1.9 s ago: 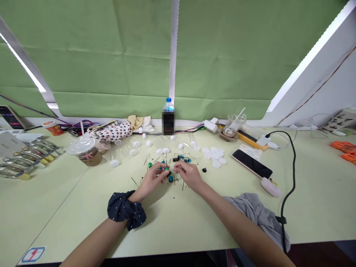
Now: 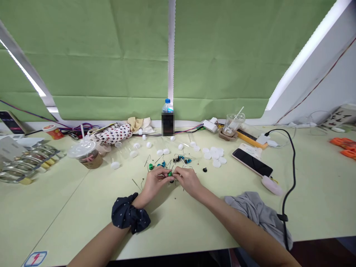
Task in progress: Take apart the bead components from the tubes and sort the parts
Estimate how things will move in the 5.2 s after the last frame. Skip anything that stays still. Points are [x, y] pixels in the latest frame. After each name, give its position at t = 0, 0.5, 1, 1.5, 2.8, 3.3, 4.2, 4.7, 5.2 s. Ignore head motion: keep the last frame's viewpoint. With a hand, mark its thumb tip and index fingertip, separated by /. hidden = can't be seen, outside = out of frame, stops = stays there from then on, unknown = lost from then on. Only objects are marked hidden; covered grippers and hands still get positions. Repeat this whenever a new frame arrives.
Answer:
green metallic bead component: [170, 174] [170, 173] [170, 174] [169, 174] [154, 170] [155, 164] [155, 160] stops
blue metallic bead component: [187, 160] [187, 160] [187, 160] [187, 160] [187, 160] [187, 161] [169, 169] stops
left hand: [173, 178]/[172, 175] [173, 177]/[171, 174] [174, 178]/[172, 175] [173, 177]/[171, 173] [161, 166]/[161, 164] [157, 166]/[159, 160] [167, 168]/[174, 170] [166, 168]/[170, 165] [169, 172]/[168, 169]
right hand: [175, 174]/[174, 178] [177, 173]/[176, 176] [177, 174]/[178, 176] [176, 173]/[172, 177] [181, 170]/[177, 166] [187, 165]/[187, 161] [171, 178]/[166, 173] [176, 169]/[173, 170] [174, 172]/[172, 175]

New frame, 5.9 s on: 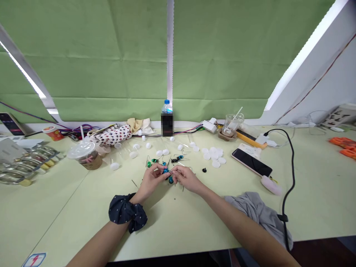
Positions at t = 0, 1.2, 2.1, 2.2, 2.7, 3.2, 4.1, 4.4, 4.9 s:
left hand: [169, 174]/[166, 171] [171, 176]/[171, 173] [172, 176]/[170, 173] [172, 176]/[171, 173] [172, 176]/[170, 172] [171, 175]/[169, 169] [171, 175]/[170, 171] [168, 173]/[168, 169] [162, 169]/[164, 167]
right hand: [172, 172]/[172, 177] [174, 173]/[173, 176] [173, 173]/[171, 174] [173, 173]/[172, 174] [173, 173]/[180, 174] [173, 167]/[174, 171] [174, 165]/[173, 167] [182, 158]/[180, 165] [180, 166]/[178, 165]

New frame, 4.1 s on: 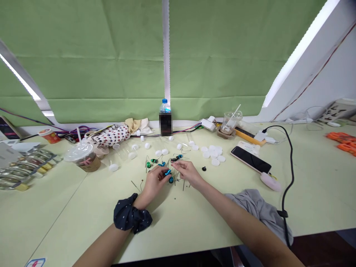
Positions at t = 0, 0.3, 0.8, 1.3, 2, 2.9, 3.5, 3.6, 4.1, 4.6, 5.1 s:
blue metallic bead component: [168, 172] [165, 172] [164, 169] [155, 165] hidden [157, 165] stops
black bead component: [173, 159] [173, 159] [173, 159] [173, 159] [162, 166] [167, 167] [167, 169] [168, 169] stops
left hand: [170, 175]/[170, 171] [168, 173]/[167, 169] [161, 169]/[163, 167] [159, 167]/[160, 163] [162, 167]/[166, 165] [167, 170]/[170, 167] [169, 172]/[170, 166] [169, 173]/[172, 166] [170, 174]/[172, 167] stops
right hand: [174, 165]/[172, 167] [181, 157]/[180, 164] [179, 166]/[178, 165] [174, 161]/[174, 160] [173, 165]/[170, 162] [174, 167]/[172, 173] [173, 168]/[173, 175] [174, 169]/[174, 176] [174, 169]/[171, 173] [176, 170]/[175, 173] [174, 170]/[172, 174]

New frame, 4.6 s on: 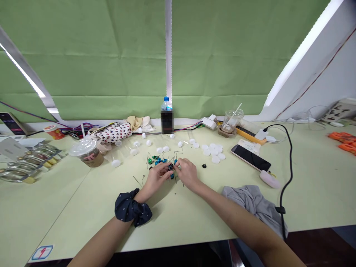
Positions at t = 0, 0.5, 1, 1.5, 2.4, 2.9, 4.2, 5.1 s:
black bead component: [171, 167] [170, 167] [169, 167] [169, 166] [162, 162] [161, 167] hidden hidden
blue metallic bead component: [175, 161] [175, 161] [175, 161] [175, 161] [176, 160] [179, 160] [165, 160] [165, 165]
left hand: [173, 172]/[173, 164] [171, 172]/[173, 165] [171, 171]/[172, 164] [171, 171]/[173, 165] [162, 161]/[164, 160] [163, 168]/[166, 163] [163, 161]/[167, 163] [168, 170]/[162, 166]
right hand: [177, 166]/[176, 169] [175, 167]/[173, 170] [175, 167]/[174, 169] [175, 166]/[176, 170] [175, 162]/[173, 159] [178, 163]/[179, 161] [175, 161]/[173, 159] [171, 167]/[167, 166]

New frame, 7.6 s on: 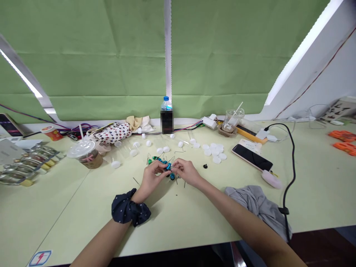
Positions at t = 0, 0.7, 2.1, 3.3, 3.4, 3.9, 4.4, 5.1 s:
blue metallic bead component: [168, 166] [171, 168] [172, 167] [179, 162] [185, 157] [193, 154] [182, 152] [168, 173]
left hand: [169, 172]/[167, 169] [172, 173]/[167, 171] [172, 172]/[172, 166] [180, 201]/[188, 201] [190, 213]/[202, 211] [185, 187]/[194, 183] [173, 184]/[181, 183] [149, 185]/[156, 185]
right hand: [172, 170]/[173, 169] [174, 168]/[179, 170] [174, 162]/[174, 168] [179, 158]/[178, 159] [185, 152]/[183, 153] [192, 155]/[188, 152] [182, 152]/[177, 149] [163, 177]/[165, 173]

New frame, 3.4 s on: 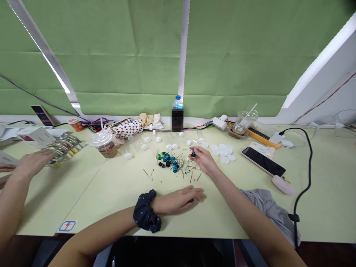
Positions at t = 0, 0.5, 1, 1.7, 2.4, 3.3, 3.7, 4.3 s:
blue metallic bead component: [194, 154] [201, 152] [190, 150] [176, 167] [172, 169] [176, 167] [176, 165] [174, 161]
left hand: [196, 204]/[208, 204] [192, 181]/[201, 178] [181, 178]/[188, 177] [159, 176]/[164, 177] [180, 170]/[179, 169] [174, 165]/[175, 169] stops
right hand: [194, 149]/[192, 150] [200, 153]/[196, 150] [190, 149]/[186, 146] [172, 171]/[174, 167] [177, 166]/[180, 168] [176, 168]/[179, 166] [178, 159]/[178, 161] [177, 163]/[178, 161]

